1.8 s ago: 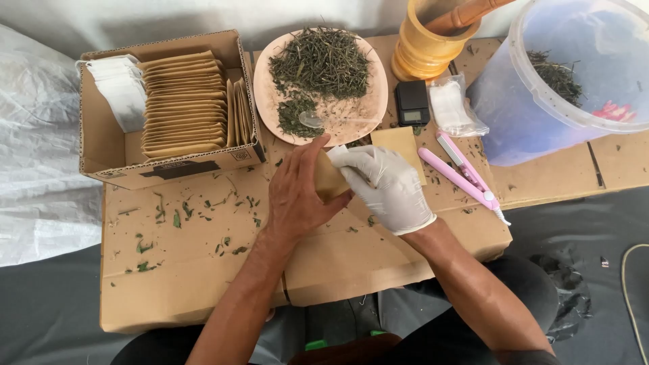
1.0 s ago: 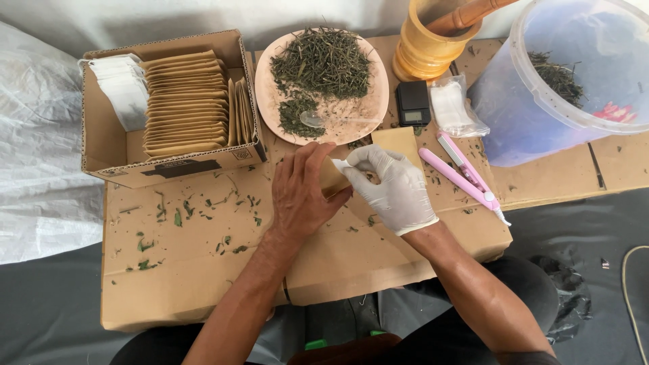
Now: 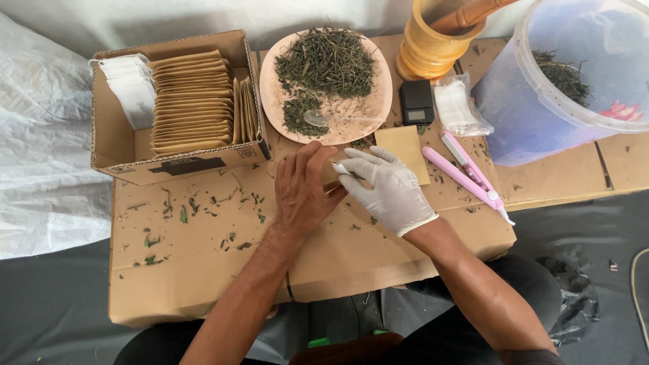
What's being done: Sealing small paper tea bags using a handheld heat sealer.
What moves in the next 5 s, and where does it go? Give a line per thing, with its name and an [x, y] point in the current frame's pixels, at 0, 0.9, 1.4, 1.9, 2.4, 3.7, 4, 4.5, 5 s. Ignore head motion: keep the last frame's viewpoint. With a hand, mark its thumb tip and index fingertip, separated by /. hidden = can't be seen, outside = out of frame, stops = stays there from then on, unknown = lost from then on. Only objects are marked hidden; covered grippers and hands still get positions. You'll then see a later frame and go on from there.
brown kraft paper pouch: [333, 171] [328, 166] [336, 175] [339, 184] [341, 181] [343, 175] [330, 156] [337, 160] [339, 198]
small white tea bag: [340, 168] [371, 148] [377, 157] hidden hidden hidden hidden hidden hidden
left hand: [349, 178]/[333, 147] [285, 155]/[290, 121] [303, 161]/[310, 194] [324, 165]/[346, 167] [328, 172]/[336, 191] [326, 181]/[330, 186] [311, 165]/[317, 169] [333, 166]/[329, 154] [339, 171]/[340, 170]
right hand: [338, 178]/[336, 167] [356, 159]/[346, 148] [373, 170]/[365, 163] [347, 202]/[332, 186] [352, 199]/[380, 193] [349, 193]/[334, 169] [373, 171]/[367, 147] [357, 159]/[364, 166] [349, 171]/[352, 167]

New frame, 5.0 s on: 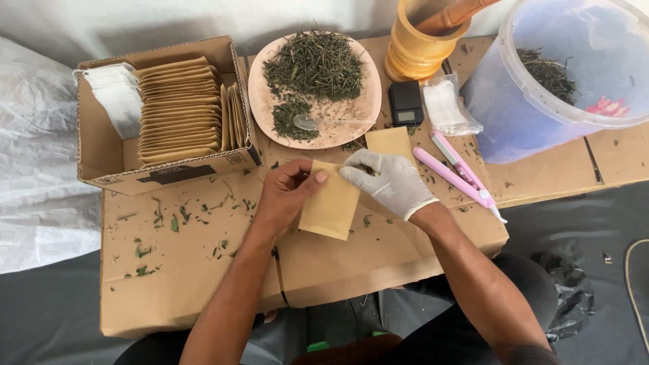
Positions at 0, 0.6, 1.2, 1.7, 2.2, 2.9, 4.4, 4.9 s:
brown kraft paper pouch: [331, 201] [339, 205] [340, 207] [332, 208] [329, 196] [333, 203] [332, 218] [330, 212]
left hand: [329, 173]/[330, 172] [323, 170]/[324, 164] [319, 177]/[324, 168] [314, 174]/[319, 173] [321, 171]/[323, 163] [317, 168]/[321, 165] [319, 186]/[327, 181] [330, 184]/[333, 175]
right hand: [340, 173]/[343, 169] [336, 167]/[335, 158] [347, 174]/[334, 166] [342, 173]/[334, 165] [341, 173]/[335, 162] [333, 171]/[334, 168] [343, 176]/[340, 166] [339, 186]/[340, 184]

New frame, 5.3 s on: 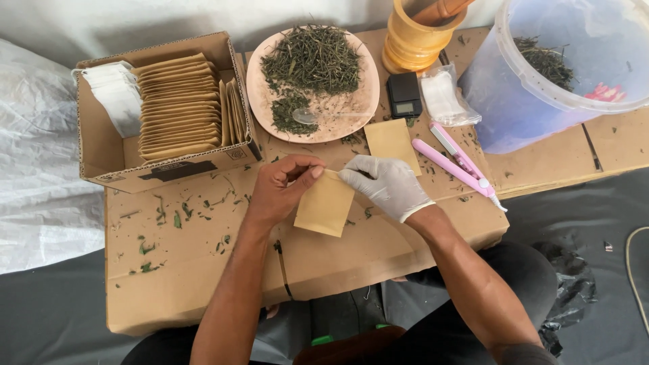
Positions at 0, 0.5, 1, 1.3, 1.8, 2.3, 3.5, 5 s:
brown kraft paper pouch: [326, 204] [322, 198] [325, 200] [338, 183] [328, 170] [328, 167] [327, 164] [322, 180]
pink handheld heat sealer: [457, 165] [457, 165] [457, 165] [457, 165] [460, 163] [444, 169] [367, 153] [357, 167]
left hand: [321, 169]/[323, 163] [315, 164]/[318, 157] [317, 163]/[321, 158] [333, 179]/[334, 164] [319, 165]/[321, 154] [318, 162]/[321, 154] [320, 159]/[324, 153] [318, 165]/[320, 148]
right hand: [340, 174]/[343, 178] [339, 193]/[343, 159] [340, 175]/[344, 180] [364, 164]/[367, 158] [446, 180]/[465, 152] [437, 188]/[445, 150] [347, 165]/[354, 140] [343, 181]/[341, 156]

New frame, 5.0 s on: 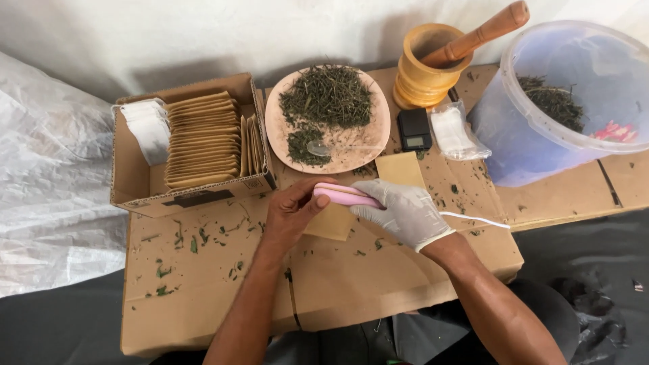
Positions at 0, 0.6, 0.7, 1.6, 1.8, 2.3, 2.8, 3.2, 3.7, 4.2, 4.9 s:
brown kraft paper pouch: [332, 212] [333, 206] [335, 206] [335, 199] [334, 197] [336, 199] [337, 197] [337, 197] [331, 202] [330, 198] [328, 196]
pink handheld heat sealer: [366, 200] [366, 194] [367, 192] [372, 185] [373, 186] [372, 190] [374, 193] [375, 193] [372, 190] [370, 183] [368, 181]
left hand: [328, 197]/[331, 181] [332, 197]/[330, 176] [332, 197]/[332, 178] [316, 185]/[324, 180] [316, 184]/[326, 180] [319, 181]/[328, 182] [319, 180]/[329, 181] [315, 182]/[324, 179] [317, 187]/[322, 180] [316, 182]/[321, 174] [316, 179]/[319, 171]
right hand: [352, 213]/[351, 188] [351, 204]/[352, 179] [353, 203]/[354, 178] [361, 192]/[363, 170] [359, 193]/[365, 168] [352, 197]/[360, 175] [355, 195]/[360, 180] [357, 199]/[358, 185] [354, 194]/[361, 177] [354, 190]/[361, 166] [352, 189]/[355, 165]

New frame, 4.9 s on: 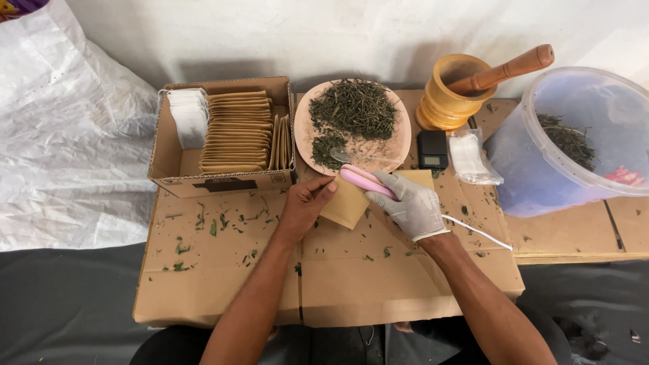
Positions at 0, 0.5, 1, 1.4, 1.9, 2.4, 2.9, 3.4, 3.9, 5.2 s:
left hand: [338, 181]/[342, 174] [337, 181]/[344, 178] [338, 183]/[344, 180] [339, 185]/[344, 179] [338, 186]/[345, 180] [337, 187]/[344, 181] [339, 190]/[346, 185] stops
right hand: [369, 196]/[374, 174] [369, 194]/[374, 173] [366, 195]/[372, 173] [369, 195]/[374, 173] [370, 196]/[375, 174] [371, 197]/[376, 175] [372, 194]/[368, 194] [379, 195]/[369, 198] [382, 198]/[371, 199] [375, 195]/[371, 192]

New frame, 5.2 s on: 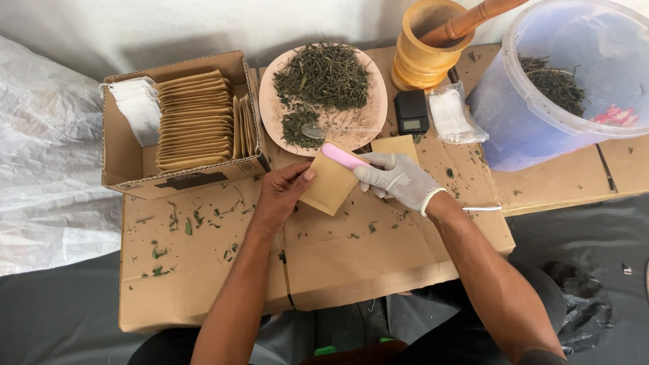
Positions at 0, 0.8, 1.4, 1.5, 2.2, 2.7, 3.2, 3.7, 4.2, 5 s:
brown kraft paper pouch: [330, 181] [328, 182] [327, 182] [327, 183] [334, 177] [333, 177] [329, 172] [317, 139] [310, 141] [325, 163]
pink handheld heat sealer: [367, 170] [367, 168] [366, 168] [367, 168] [429, 156] [468, 172] [461, 176] [463, 183] stops
left hand: [314, 170]/[322, 164] [314, 170]/[321, 160] [315, 170]/[321, 157] [316, 171]/[323, 158] [314, 171]/[320, 156] [316, 171]/[320, 155] [308, 167]/[313, 152] [290, 146]/[293, 129] [286, 160]/[285, 143] [307, 173]/[318, 166]
right hand: [351, 172]/[348, 168] [349, 172]/[356, 154] [347, 174]/[358, 153] [347, 175]/[358, 153] [404, 166]/[417, 131] [447, 182]/[466, 154] [447, 188]/[464, 154] [362, 158]/[358, 142] [336, 147]/[341, 145] [335, 165]/[338, 165]

